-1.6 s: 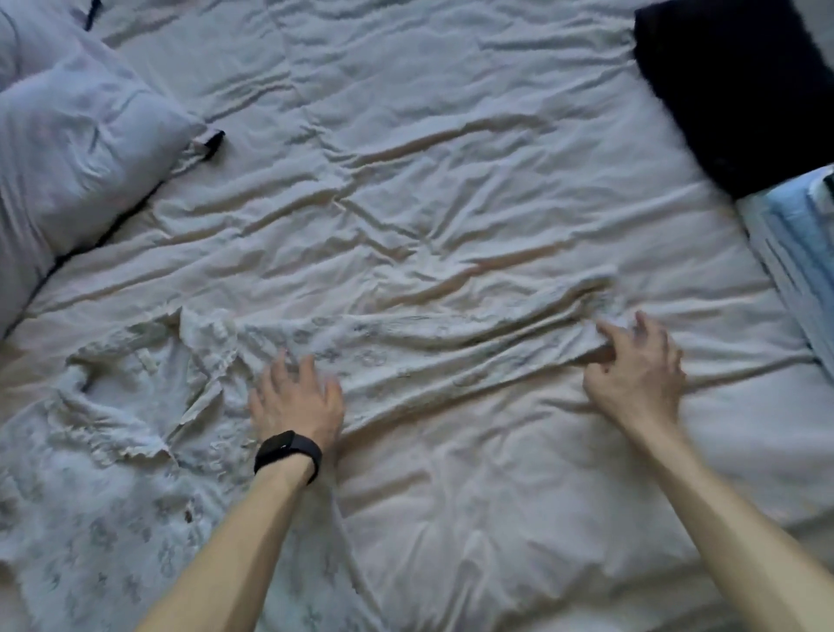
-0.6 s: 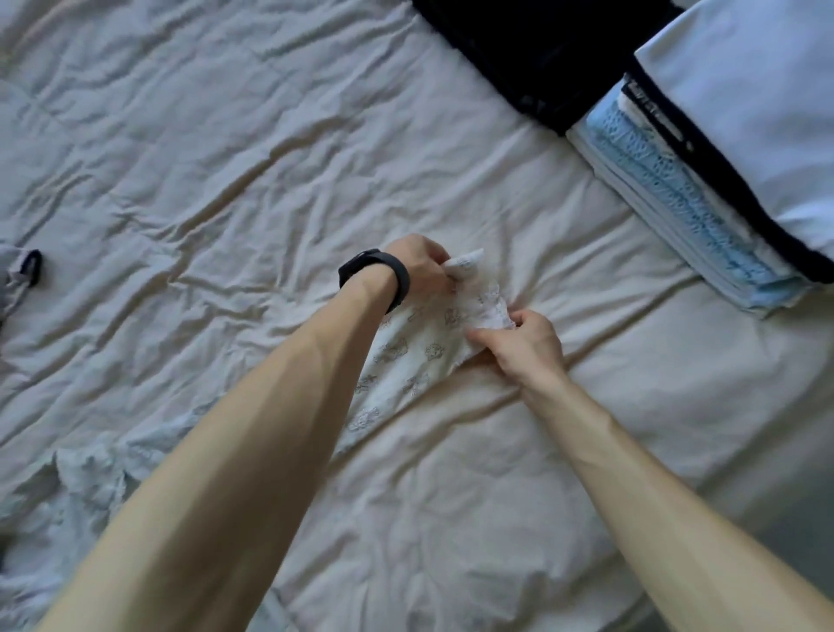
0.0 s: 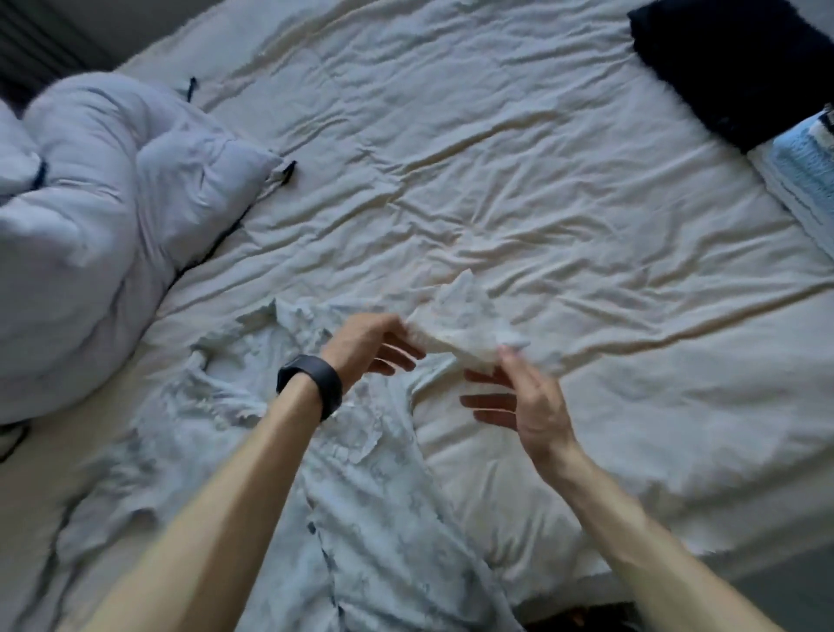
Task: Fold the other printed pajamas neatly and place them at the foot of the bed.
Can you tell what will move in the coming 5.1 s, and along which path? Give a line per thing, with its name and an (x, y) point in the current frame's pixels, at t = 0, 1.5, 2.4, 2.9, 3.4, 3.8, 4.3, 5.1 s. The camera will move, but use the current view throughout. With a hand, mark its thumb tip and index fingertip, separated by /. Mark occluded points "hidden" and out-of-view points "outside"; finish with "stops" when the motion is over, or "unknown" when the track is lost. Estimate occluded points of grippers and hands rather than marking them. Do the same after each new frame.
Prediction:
pale printed pajama shirt: (326, 502) (286, 506) (297, 483) (305, 476) (286, 477) (209, 525) (107, 549) (97, 573)
left hand: (406, 327)/(418, 346) (333, 327)/(314, 339) (337, 324)/(334, 301) (298, 553)/(280, 521) outside/(210, 593) outside outside (37, 606)/(72, 557)
right hand: (500, 345)/(471, 364) (386, 384)/(377, 408) (399, 411)/(409, 413) (317, 397)/(329, 353) (240, 623)/(241, 568) (115, 596)/(129, 544) (41, 556)/(38, 536) (29, 546)/(51, 553)

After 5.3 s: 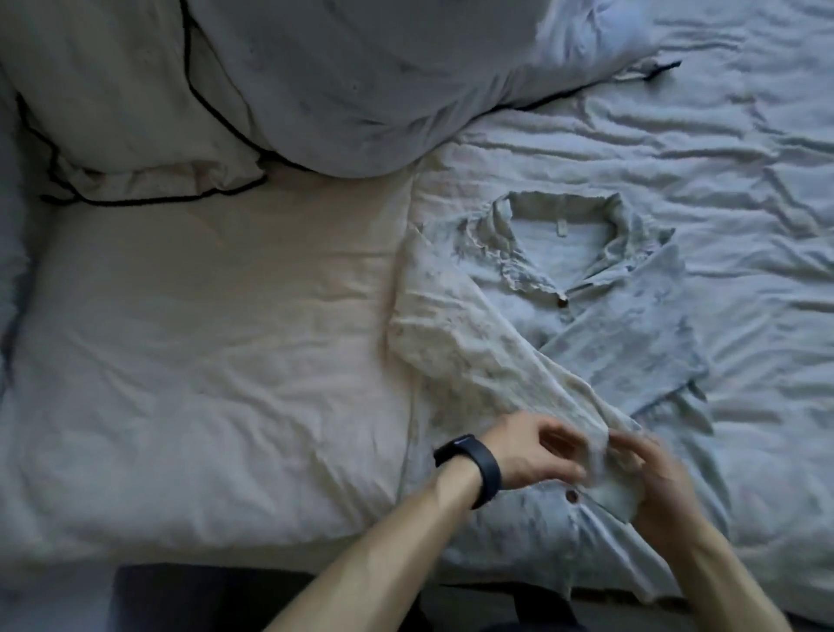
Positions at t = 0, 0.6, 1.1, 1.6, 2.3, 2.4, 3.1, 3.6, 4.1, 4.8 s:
pale printed pajama shirt: (554, 384) (569, 392) (567, 388) (542, 372) (543, 377) (545, 376) (561, 380) (557, 402) (607, 503) outside
left hand: (583, 474)/(585, 442) (458, 371)/(446, 321) (421, 345)/(422, 333) (422, 321)/(416, 324) (506, 308)/(489, 264) (504, 306)/(487, 262) (478, 479)/(421, 452) (440, 580)/(424, 566) outside outside
right hand: (599, 436)/(596, 440) (703, 497)/(701, 497) (626, 406)/(653, 389) (450, 230)/(459, 244) (611, 333)/(639, 302) (612, 332)/(634, 300) (675, 494)/(704, 452) (691, 598)/(690, 582) outside outside

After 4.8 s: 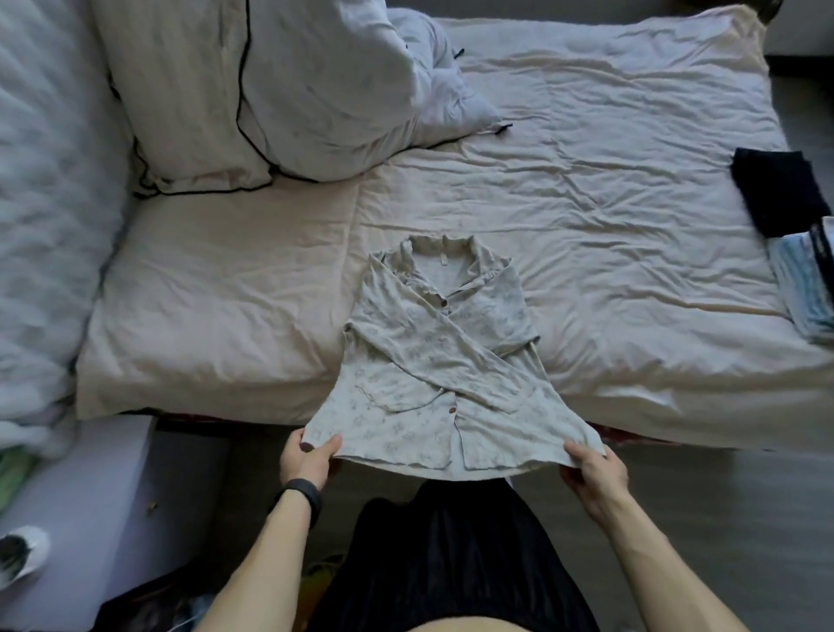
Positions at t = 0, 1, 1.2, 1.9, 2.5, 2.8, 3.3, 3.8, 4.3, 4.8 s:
pale printed pajama shirt: (447, 362) (443, 291) (441, 290) (441, 290) (444, 289) (441, 292) (438, 292) (438, 292) (442, 292) (443, 287)
left hand: (342, 439)/(324, 433) (377, 248)/(358, 235) (406, 247)/(401, 230) (407, 224)/(390, 243) (434, 269)/(432, 248) (400, 266)/(396, 245) (395, 307)/(388, 283) (520, 352)/(526, 315) (521, 303)/(517, 303) (516, 295)/(513, 295)
right hand: (563, 446)/(570, 436) (511, 244)/(526, 248) (488, 251)/(494, 236) (483, 235)/(491, 247) (445, 262)/(454, 247) (486, 265)/(500, 252) (491, 315)/(504, 299) (561, 332)/(568, 312) (564, 329)/(567, 316) (523, 250)/(525, 267)

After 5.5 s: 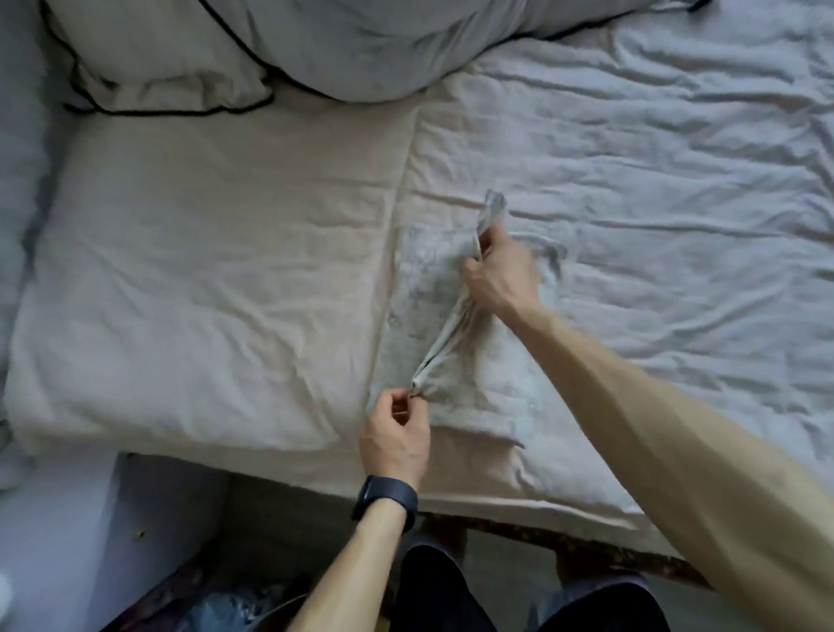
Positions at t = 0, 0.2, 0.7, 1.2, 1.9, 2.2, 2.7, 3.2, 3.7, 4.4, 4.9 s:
pale printed pajama shirt: (469, 339) (462, 338) (459, 333) (464, 334) (455, 339) (454, 331) (460, 329) (453, 456) (461, 443) (460, 429) (464, 430)
left hand: (417, 395)/(416, 399) (372, 396)/(368, 399) (371, 389)/(362, 381) (405, 329)/(381, 311) (458, 259)/(496, 236) (463, 285)/(469, 239) (395, 376)/(367, 371) (381, 530)/(358, 522) (389, 453)/(397, 451) (398, 373)/(394, 404) (407, 371)/(395, 378)
right hand: (473, 262)/(476, 251) (410, 270)/(415, 263) (397, 257)/(403, 246) (502, 263)/(516, 235) (523, 273)/(528, 253) (517, 301)/(541, 291) (481, 402)/(498, 409) (497, 569)/(497, 588) (550, 485)/(543, 485) (532, 397)/(521, 426) (522, 399)/(522, 415)

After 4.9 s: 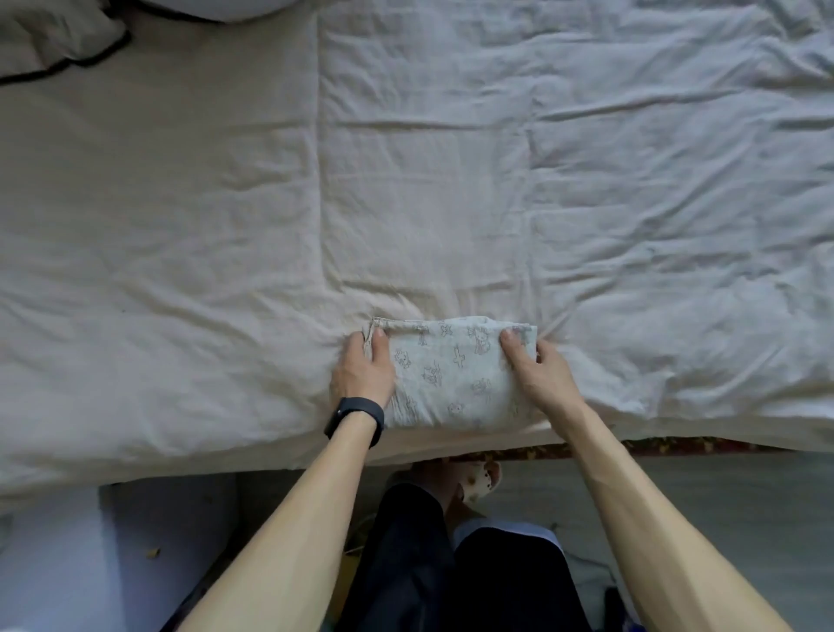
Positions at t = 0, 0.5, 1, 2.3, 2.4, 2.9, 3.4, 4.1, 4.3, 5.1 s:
pale printed pajama shirt: (452, 373) (509, 361) hidden hidden hidden hidden hidden hidden outside outside
left hand: (378, 329)/(368, 339) (413, 290)/(412, 316) unknown
right hand: (503, 328)/(507, 344) (605, 310)/(601, 336) unknown

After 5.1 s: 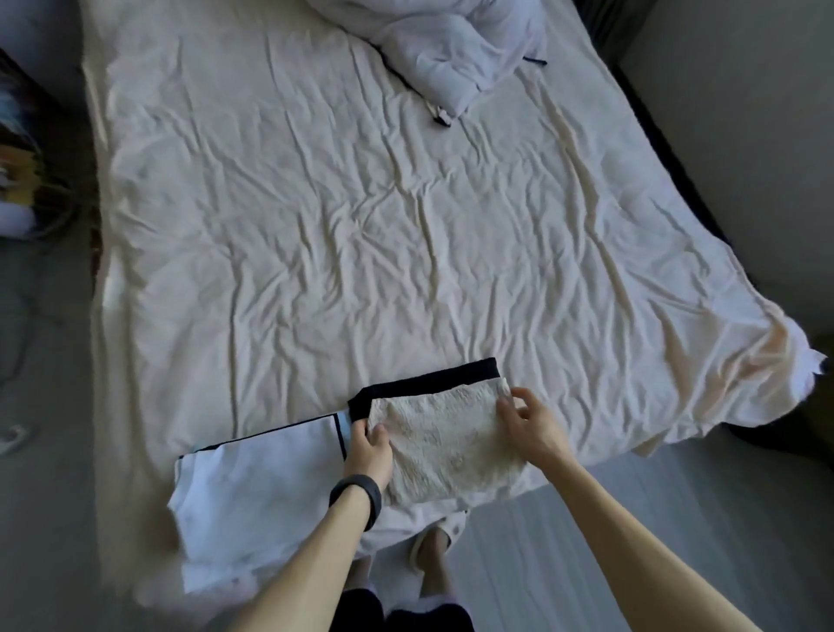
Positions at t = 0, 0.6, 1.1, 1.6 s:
pale printed pajama shirt: (443, 440) (446, 419) (439, 419) (439, 419)
left hand: (376, 423)/(363, 410) (436, 419)/(415, 391) (453, 435)/(434, 393) (451, 437)/(436, 392)
right hand: (502, 395)/(505, 392) (489, 386)/(492, 390) (461, 405)/(465, 378) (462, 401)/(467, 370)

